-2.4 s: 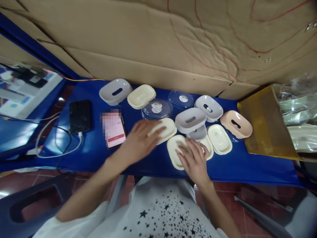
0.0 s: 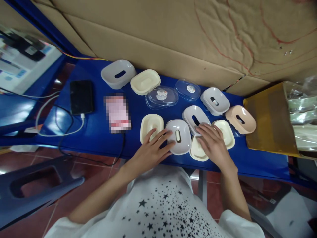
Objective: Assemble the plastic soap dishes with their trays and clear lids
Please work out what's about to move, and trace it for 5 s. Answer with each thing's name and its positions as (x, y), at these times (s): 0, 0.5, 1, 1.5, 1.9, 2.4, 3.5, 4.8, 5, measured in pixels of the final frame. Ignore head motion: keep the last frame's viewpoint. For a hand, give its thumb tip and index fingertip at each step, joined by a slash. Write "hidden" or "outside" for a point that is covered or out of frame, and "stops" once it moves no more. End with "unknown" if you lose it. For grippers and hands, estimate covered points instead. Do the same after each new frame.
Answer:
cream plastic tray: (152, 129) (152, 129) (152, 129) (152, 129) (145, 138) hidden (150, 134) stops
gray slotted soap dish: (196, 120) (199, 118) (197, 117) (197, 117) (155, 129) (150, 133) (205, 121) stops
clear lid with sticker: (162, 95) (162, 95) (162, 95) (162, 95) (162, 95) (162, 95) (166, 96) (176, 136) (177, 135)
left hand: (170, 151)/(174, 144) (174, 151)/(177, 142) (179, 155)/(182, 141) (171, 149)/(176, 138) (147, 150)/(142, 134) (144, 151)/(146, 137) (162, 104)/(168, 93) (163, 140)/(181, 127) (166, 143)/(184, 128)
right hand: (198, 139)/(194, 128) (196, 135)/(193, 124) (188, 137)/(186, 127) (197, 136)/(195, 126) (161, 149)/(153, 147) (152, 151)/(145, 150) (212, 140)/(209, 136) (173, 152)/(170, 143) (172, 152)/(170, 144)

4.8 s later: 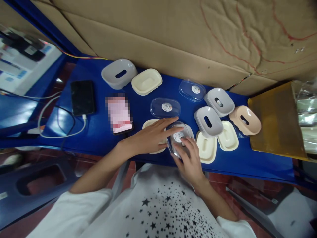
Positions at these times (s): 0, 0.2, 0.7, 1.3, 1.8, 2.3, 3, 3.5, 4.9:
cream plastic tray: (154, 136) (154, 136) (154, 136) (154, 136) (151, 136) (157, 143) (157, 162) hidden hidden
gray slotted soap dish: (182, 139) (181, 138) (181, 137) (179, 134) (184, 129) stops
gray slotted soap dish: (208, 121) (208, 121) (208, 121) (208, 121) (213, 119) (198, 138) (163, 145) (162, 144) (176, 135)
clear lid with sticker: (179, 138) (180, 136) (180, 136) (178, 132) (194, 117) stops
clear lid with sticker: (165, 108) (165, 108) (165, 108) (165, 108) (165, 108) (165, 108) (165, 108) (165, 108) (164, 98)
left hand: (166, 141)/(184, 128) (168, 144)/(187, 129) (171, 142)/(189, 126) (170, 142)/(183, 120) (152, 151)/(160, 142) (153, 157)/(162, 144) (157, 155)/(150, 135) (157, 154)/(154, 131) (164, 113)/(163, 95)
right hand: (175, 153)/(173, 144) (174, 153)/(173, 146) (177, 154)/(176, 145) (179, 148)/(179, 132) (214, 136)/(216, 128) (199, 162)/(202, 157) (167, 165)/(164, 156) (173, 160)/(166, 152) (178, 149)/(175, 141)

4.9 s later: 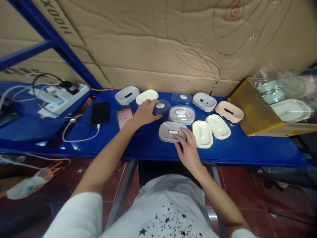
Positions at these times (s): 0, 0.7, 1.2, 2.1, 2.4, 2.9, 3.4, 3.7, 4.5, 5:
cream plastic tray: (202, 134) (202, 134) (202, 134) (202, 134) (202, 134) (202, 133) (185, 145) (184, 144) (185, 146) hidden
cream plastic tray: (147, 97) (147, 97) (147, 97) (147, 97) (147, 97) (147, 97) (152, 101) (152, 104) stops
gray slotted soap dish: (127, 95) (127, 95) (127, 95) (127, 95) (127, 95) (127, 95) (127, 95) (128, 95) (185, 141) (186, 142)
gray slotted soap dish: (173, 132) (172, 131) (172, 131) (175, 132) (175, 132) (171, 126) (168, 126) stops
clear lid with sticker: (160, 106) (172, 127) (173, 129) (176, 130) (176, 130) (171, 124) stops
left hand: (161, 117)/(158, 103) (166, 137)/(171, 122) (170, 141)/(175, 126) (176, 142)/(179, 127) (177, 143)/(181, 126) (170, 127)/(172, 112) (151, 109)/(152, 105) (140, 101)/(139, 94) (180, 154)/(187, 151) (179, 154)/(187, 147)
right hand: (176, 143)/(173, 136) (179, 139)/(190, 122) (178, 139)/(180, 125) (182, 142)/(181, 130) (183, 142)/(183, 129) (198, 145)/(196, 135) (195, 156)/(187, 149) (195, 155)/(187, 148) (194, 155)/(196, 139) (194, 153)/(192, 140)

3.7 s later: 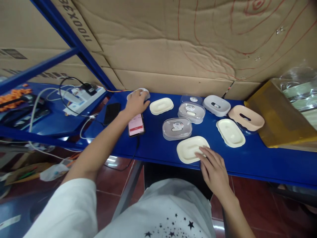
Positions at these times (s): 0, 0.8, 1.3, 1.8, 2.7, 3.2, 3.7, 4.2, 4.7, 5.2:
cream plastic tray: (231, 132) (231, 132) (231, 132) (231, 132) (221, 135) (207, 142) (211, 140) (218, 136) (221, 134) (221, 134)
gray slotted soap dish: (139, 96) (194, 147) (195, 147) (193, 146) (190, 154) (187, 155) (188, 156) (189, 155) stops
clear lid with sticker: (192, 100) (192, 100) (192, 100) (192, 100) (192, 100) (192, 100) (192, 100) (192, 100) (191, 100) (202, 137)
left hand: (150, 103)/(149, 96) (188, 160)/(195, 158) (186, 160)/(195, 154) (193, 168)/(195, 155) (183, 168)/(186, 161) (182, 168)/(185, 145) (182, 171)/(188, 146) (184, 169)/(187, 144) (183, 169)/(187, 147) (184, 166)/(182, 139)
right hand: (204, 162)/(195, 154) (203, 163)/(206, 146) (203, 160)/(201, 145) (202, 159)/(198, 148) (225, 149)/(226, 138) (213, 154)/(208, 148) (215, 153)/(211, 147) (220, 144)/(218, 138) (195, 108)/(191, 99) (205, 153)/(202, 134)

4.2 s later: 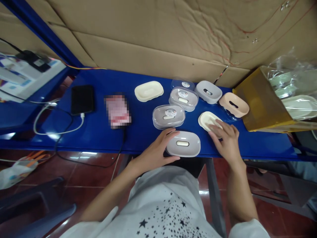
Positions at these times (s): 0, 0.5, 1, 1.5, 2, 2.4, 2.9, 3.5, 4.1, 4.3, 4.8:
cream plastic tray: (211, 123) (215, 121) (215, 121) (215, 121) (213, 120) (224, 130) (231, 129) stops
gray slotted soap dish: (183, 143) (184, 143) (182, 139) (187, 147) (181, 142) (182, 120) (178, 120) (177, 120) (176, 114) stops
gray slotted soap dish: (184, 100) (184, 100) (184, 100) (184, 100) (184, 100) (184, 100) (186, 84) (200, 81) (192, 138) (185, 142) (180, 139)
clear lid with sticker: (183, 85) (183, 84) (197, 124) (185, 142) (181, 139) (181, 117) (177, 117) (177, 117) (178, 111) stops
left hand: (178, 157)/(181, 133) (177, 157)/(180, 135) (178, 154)/(175, 128) (179, 157)/(179, 130) (173, 151)/(175, 132) (175, 130)/(176, 116) (168, 134)/(176, 121) (169, 134)/(173, 121) (181, 152)/(185, 143) (174, 155)/(178, 148) (170, 150)/(174, 146)
right hand: (212, 131)/(210, 124) (187, 95)/(182, 84) (199, 141)/(197, 122) (188, 156)/(181, 142) (203, 125)/(199, 114) (214, 124)/(208, 114) (191, 95)/(185, 90) (203, 93)/(200, 88) (203, 147)/(196, 137) (198, 114)/(190, 106) (208, 112)/(204, 104)

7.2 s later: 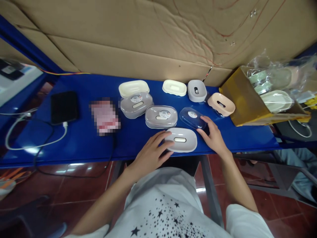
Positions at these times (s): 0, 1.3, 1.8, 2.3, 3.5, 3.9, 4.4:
cream plastic tray: (174, 87) (174, 87) (174, 87) (174, 87) (180, 146) hidden hidden
gray slotted soap dish: (180, 139) (181, 140) (184, 130) (195, 108) stops
peach slotted soap dish: (221, 104) (221, 104) (221, 108) (193, 141) (180, 140) (184, 142) (180, 142)
clear lid with sticker: (193, 118) (182, 138) (184, 128) (195, 105) stops
left hand: (171, 151)/(175, 145) (173, 151)/(174, 136) (178, 139)/(178, 128) (187, 155)/(197, 149) (179, 158)/(182, 147) (179, 155)/(185, 148) (173, 155)/(179, 149)
right hand: (198, 131)/(200, 118) (187, 154)/(187, 139) (221, 117)/(221, 111) (213, 141)/(210, 129) (218, 130)/(213, 125) (198, 144)/(196, 128) (215, 116)/(222, 107)

